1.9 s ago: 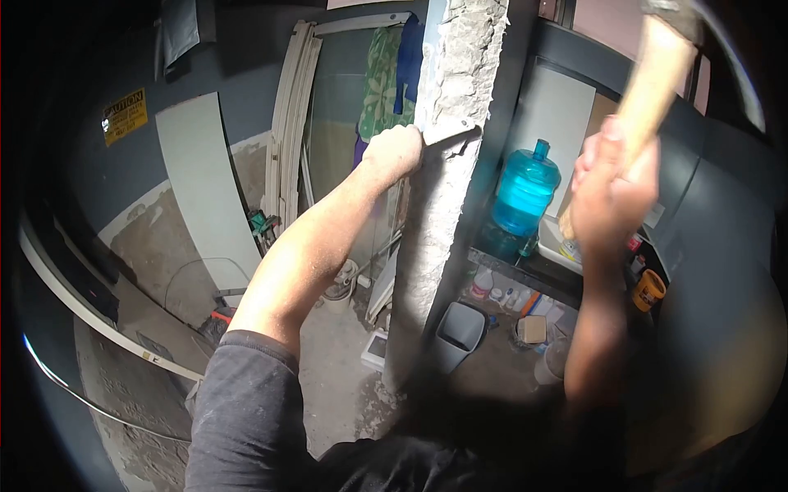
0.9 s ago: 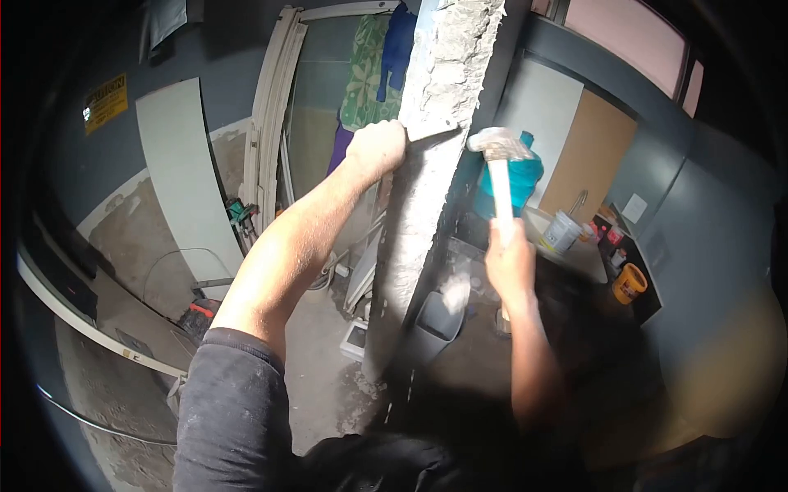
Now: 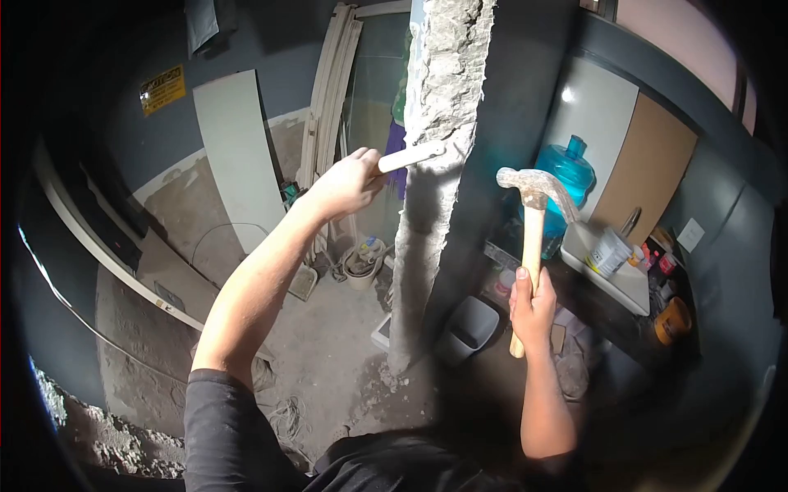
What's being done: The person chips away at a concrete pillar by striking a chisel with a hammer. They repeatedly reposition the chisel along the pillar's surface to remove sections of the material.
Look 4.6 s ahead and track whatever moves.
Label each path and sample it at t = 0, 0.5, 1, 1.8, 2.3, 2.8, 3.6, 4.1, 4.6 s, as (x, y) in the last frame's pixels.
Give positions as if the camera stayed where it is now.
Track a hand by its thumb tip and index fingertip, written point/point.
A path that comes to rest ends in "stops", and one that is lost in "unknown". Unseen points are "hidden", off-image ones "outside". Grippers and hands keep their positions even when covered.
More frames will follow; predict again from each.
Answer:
claw hammer with wooden handle: (533, 244) (492, 213) (441, 200) (540, 183) (556, 148) (511, 170) (490, 239) (514, 229) (517, 186)
chisel with white handle: (406, 156) (399, 107) (371, 103) (418, 118) (422, 120) (422, 121) (378, 215) (438, 158) (435, 149)
left hand: (383, 175)/(373, 169) (387, 116)/(371, 125) (362, 115)/(354, 129) (403, 131)/(387, 126) (403, 130)/(392, 131) (403, 131)/(392, 132) (363, 218)/(352, 207) (432, 177)/(421, 176) (434, 165)/(426, 177)
right hand: (521, 269)/(520, 284) (471, 245)/(471, 263) (423, 237)/(426, 251) (485, 211)/(482, 218) (502, 174)/(499, 192) (487, 200)/(490, 212) (471, 259)/(470, 269) (499, 252)/(483, 257) (480, 204)/(485, 210)

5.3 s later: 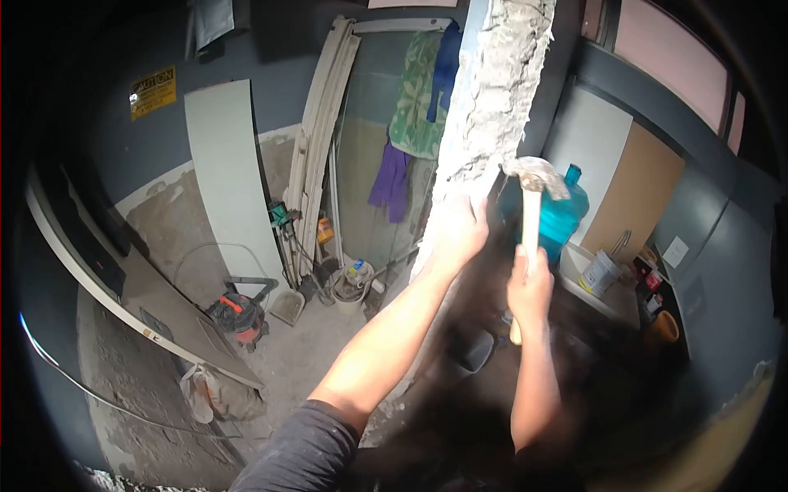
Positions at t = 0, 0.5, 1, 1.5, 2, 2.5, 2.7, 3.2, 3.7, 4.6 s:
claw hammer with wooden handle: (531, 234) (526, 220) (594, 223) (636, 233) (530, 278) (551, 313) (573, 305) (625, 260) (645, 199) (525, 233)
chisel with white handle: (484, 187) (484, 184) (485, 184) (485, 184) (479, 205) (539, 219) (501, 204) (485, 182) stops
left hand: (483, 198)/(468, 202) (485, 201)/(473, 211) (486, 199)/(473, 212) (486, 199)/(473, 213) (482, 219)/(470, 216) (527, 240)/(519, 232) (499, 224)/(490, 221) (482, 198)/(481, 213) (478, 191)/(478, 209) (481, 193)/(481, 218)
right hand: (524, 248)/(525, 256) (531, 237)/(531, 249) (551, 240)/(548, 245) (594, 241)/(580, 242) (523, 295)/(516, 306) (545, 326)/(533, 336) (564, 318)/(551, 327) (590, 268)/(574, 267) (589, 225)/(583, 231) (515, 253)/(521, 262)

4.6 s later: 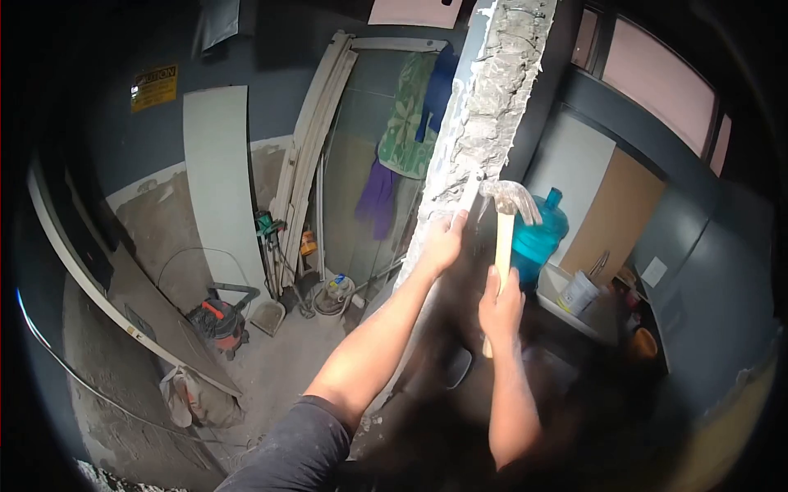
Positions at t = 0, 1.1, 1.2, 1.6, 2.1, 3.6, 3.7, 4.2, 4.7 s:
claw hammer with wooden handle: (504, 250) (594, 273) (590, 269) (570, 254) (498, 315) (438, 446) (429, 438) (444, 382) (495, 333)
chisel with white handle: (467, 198) (453, 288) (455, 281) (447, 259) (397, 299) (343, 297) (363, 268) (398, 212) (451, 223)
left hand: (464, 213)/(464, 235) (454, 298)/(443, 306) (454, 295)/(443, 302) (452, 269)/(445, 264) (391, 321)/(382, 319) (363, 310)/(360, 315) (379, 289)/(374, 289) (399, 233)/(400, 238) (444, 240)/(435, 233)
right hand: (494, 268)/(500, 276) (564, 293)/(554, 298) (562, 293)/(550, 299) (548, 278)/(538, 287) (478, 332)/(478, 337) (443, 458)/(440, 459) (433, 455)/(432, 455) (431, 401)/(436, 413) (497, 348)/(473, 352)

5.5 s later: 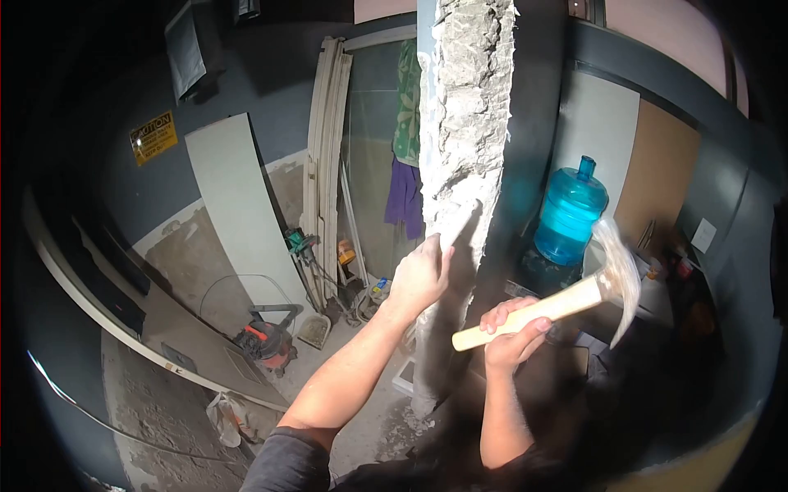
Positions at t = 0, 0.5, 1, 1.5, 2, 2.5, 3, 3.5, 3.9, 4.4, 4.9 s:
claw hammer with wooden handle: (560, 304) (509, 317) (480, 274) (515, 282) (530, 298) (567, 307) (603, 288) (613, 288) (516, 260) (496, 275) (527, 304)
chisel with white handle: (454, 226) (451, 225) (453, 226) (454, 222) (454, 235) (461, 214) (464, 206) (463, 205) (456, 210) (454, 215) (434, 239)
left hand: (449, 250)/(436, 242) (447, 248)/(434, 247) (451, 246)/(436, 249) (448, 245)/(432, 250) (447, 257)/(431, 255) (454, 239)/(438, 243) (466, 231)/(449, 238) (465, 230)/(447, 236) (460, 231)/(443, 240) (455, 239)/(437, 243) (425, 262)/(419, 251)
right hand: (552, 319)/(509, 312) (491, 328)/(460, 319) (489, 293)/(466, 309) (508, 298)/(482, 310) (529, 312)/(496, 321) (554, 319)/(512, 321) (602, 297)/(550, 294) (615, 301)/(568, 292) (526, 271)/(503, 291) (501, 285)/(482, 303) (526, 321)/(503, 336)

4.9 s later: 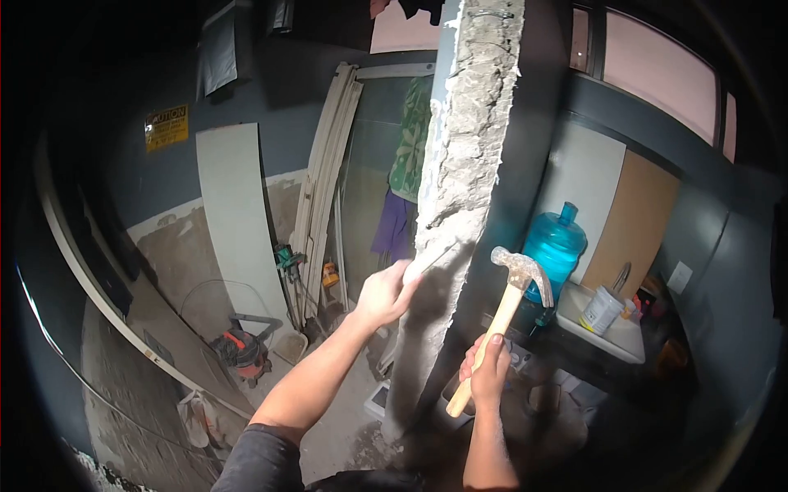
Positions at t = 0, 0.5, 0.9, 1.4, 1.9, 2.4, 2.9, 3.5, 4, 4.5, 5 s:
claw hammer with wooden handle: (501, 320) (463, 335) (423, 211) (417, 302) (339, 314) (302, 303) (307, 298) (346, 336) (358, 400) (381, 453) (383, 446)
chisel with white handle: (426, 260) (384, 225) (393, 210) (414, 236) (407, 236) (404, 234) (404, 233) (356, 311) (290, 417) (296, 387) (307, 343)
left hand: (417, 278)/(413, 268) (378, 238)/(389, 252) (385, 221)/(395, 241) (416, 260)/(411, 257) (411, 254)/(407, 258) (406, 255)/(401, 260) (402, 255)/(400, 259) (358, 333)/(354, 333) (297, 433)/(289, 435) (308, 424)/(302, 426) (289, 434)/(285, 438)
right hand: (500, 334)/(479, 347) (461, 352)/(462, 365) (436, 253)/(460, 259) (407, 317)/(424, 325) (349, 325)/(380, 313) (323, 320)/(357, 313) (330, 314)/(364, 308) (349, 359)/(372, 366) (355, 409)/(373, 411) (376, 467)/(387, 473) (371, 478)/(375, 485)

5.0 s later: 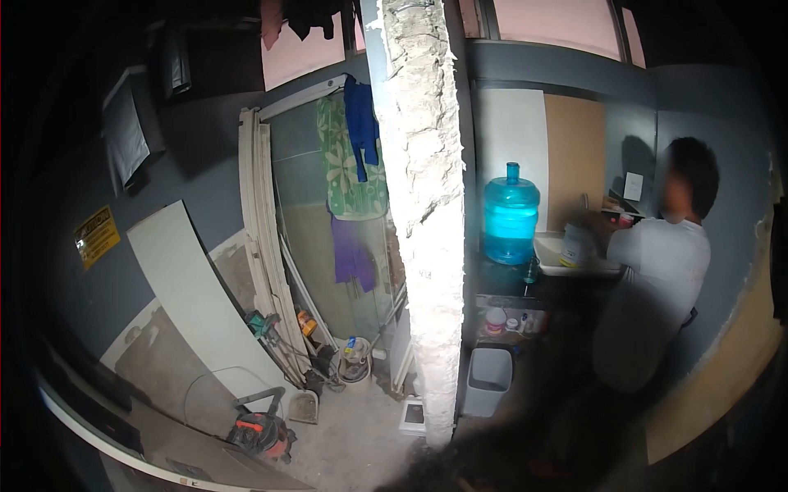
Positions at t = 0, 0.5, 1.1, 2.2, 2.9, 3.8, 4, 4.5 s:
claw hammer with wooden handle: (458, 458) (454, 452) (518, 355) (455, 267) (502, 226) (502, 262) (494, 258) (497, 278)
chisel with white handle: (338, 401) (332, 330) (388, 219) (401, 226) (392, 203) (404, 223) (405, 224) (404, 232)
left hand: (359, 491)/outside (334, 354)/(344, 355) (384, 236)/(371, 244) (399, 248)/(380, 245) (386, 229)/(380, 234) (398, 244)/(395, 243) (398, 243)/(392, 242) (395, 262)/(382, 259)
right hand: (462, 491)/outside (451, 472)/(462, 473) (507, 382)/(504, 394) (455, 296)/(466, 295) (499, 278)/(489, 293) (495, 305)/(478, 299) (485, 296)/(475, 293) (492, 302)/(483, 317)

